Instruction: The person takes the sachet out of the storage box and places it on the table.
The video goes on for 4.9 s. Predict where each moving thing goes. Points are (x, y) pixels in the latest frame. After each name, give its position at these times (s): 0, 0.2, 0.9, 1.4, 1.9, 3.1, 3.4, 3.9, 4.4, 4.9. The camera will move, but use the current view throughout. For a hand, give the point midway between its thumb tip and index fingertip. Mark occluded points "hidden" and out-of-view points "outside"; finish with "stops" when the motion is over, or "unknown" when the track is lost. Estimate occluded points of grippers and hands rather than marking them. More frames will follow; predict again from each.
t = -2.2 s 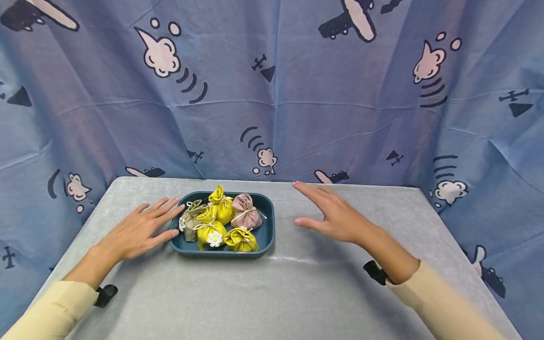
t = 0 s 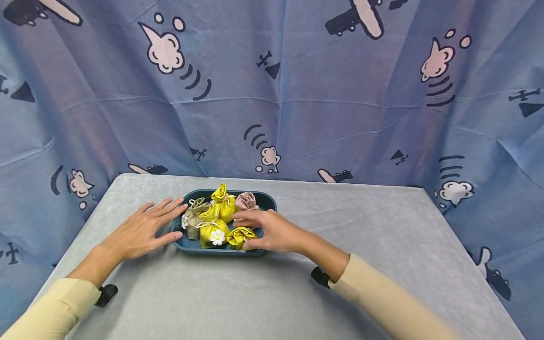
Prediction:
yellow sachet: (242, 237) (242, 237) (242, 240) (244, 239) (258, 230) (308, 215) (314, 218) (316, 219) (320, 219) (320, 219)
right hand: (246, 233) (244, 233) (242, 231) (245, 231) (256, 216) (309, 196) (315, 197) (316, 200) (301, 198) (274, 199)

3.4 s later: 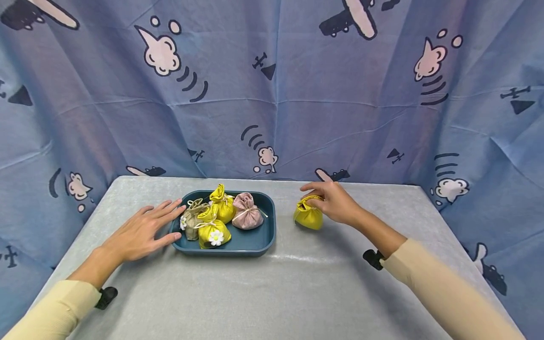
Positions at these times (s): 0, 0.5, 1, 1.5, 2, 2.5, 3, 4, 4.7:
pink sachet: (247, 212) (247, 212) (247, 212) (247, 212) (247, 212) (243, 212) (244, 216) (250, 213) (265, 197)
right hand: (312, 196) (313, 200) (298, 198) (271, 198) (254, 200) (251, 203) (249, 209) (253, 202) (271, 181)

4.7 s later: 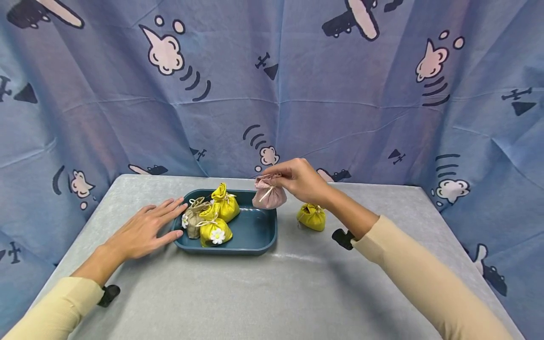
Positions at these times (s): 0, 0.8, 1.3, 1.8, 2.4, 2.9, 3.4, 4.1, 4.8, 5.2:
pink sachet: (269, 195) (288, 182) (288, 192) (286, 198) (280, 194) stops
right hand: (273, 180) (294, 171) (294, 181) (293, 189) (290, 179) (260, 191) (240, 201) (222, 208) (213, 212) (208, 219)

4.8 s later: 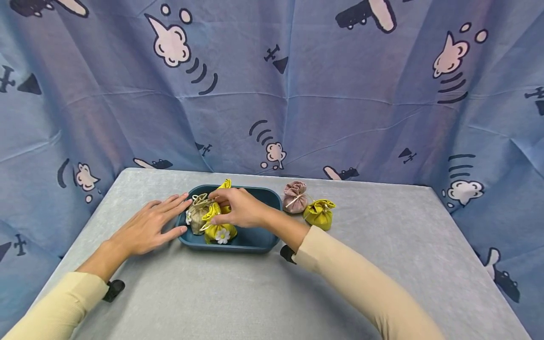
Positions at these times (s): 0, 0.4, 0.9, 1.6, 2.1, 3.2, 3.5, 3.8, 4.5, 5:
yellow sachet with white flower: (220, 229) (219, 229) (219, 232) (220, 232) (230, 229) (273, 217) (287, 215) (295, 216) (300, 221) (296, 222)
right hand: (219, 210) (213, 216) (214, 220) (217, 219) (224, 214) (277, 199) (293, 198) (300, 198) (306, 205) (302, 208)

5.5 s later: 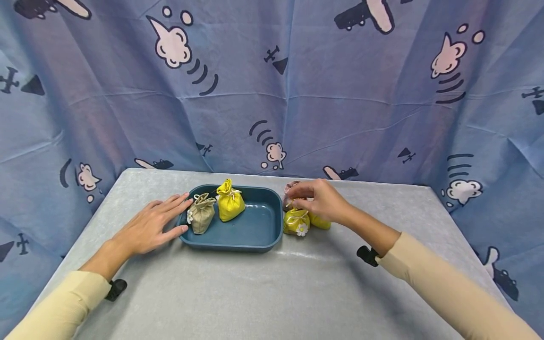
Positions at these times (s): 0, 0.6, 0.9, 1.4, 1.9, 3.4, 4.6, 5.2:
yellow sachet with white flower: (230, 203) (230, 203) (230, 203) (230, 203) (229, 203) (230, 205) (238, 211) (254, 207)
right hand: (298, 200) (272, 191) (256, 188) (241, 186) (232, 186) (228, 190) (236, 197) (255, 192)

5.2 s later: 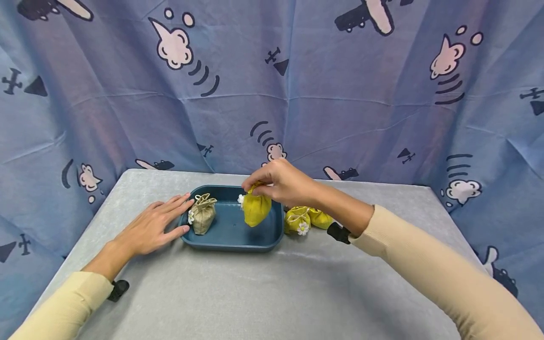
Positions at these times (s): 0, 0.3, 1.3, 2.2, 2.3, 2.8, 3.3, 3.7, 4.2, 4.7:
yellow sachet with white flower: (256, 207) (266, 203) (319, 180) (344, 185) (344, 187) (340, 203) stops
right hand: (257, 192) (268, 187) (329, 161) (356, 169) (355, 171) (349, 188) (347, 186) (331, 175) (291, 176) (252, 186)

